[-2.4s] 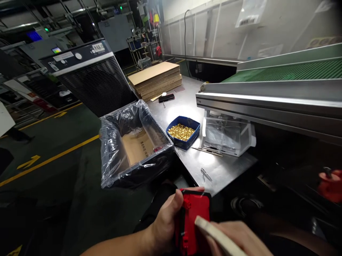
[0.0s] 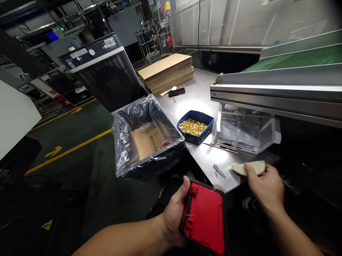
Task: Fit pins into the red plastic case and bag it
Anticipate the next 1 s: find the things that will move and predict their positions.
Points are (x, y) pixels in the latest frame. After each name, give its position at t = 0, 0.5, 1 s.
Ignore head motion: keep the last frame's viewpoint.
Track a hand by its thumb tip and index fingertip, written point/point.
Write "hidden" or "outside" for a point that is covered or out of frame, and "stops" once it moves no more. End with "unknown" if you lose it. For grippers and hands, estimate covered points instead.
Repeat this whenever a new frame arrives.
red and black plastic case: (205, 216) (197, 205) (206, 208)
beige half-round pad: (248, 169) (238, 162) (238, 162)
left hand: (186, 176)/(220, 194) (178, 172)/(206, 181) (204, 238)/(216, 189)
right hand: (246, 165)/(256, 165) (233, 177)/(231, 177) (215, 217)/(214, 193)

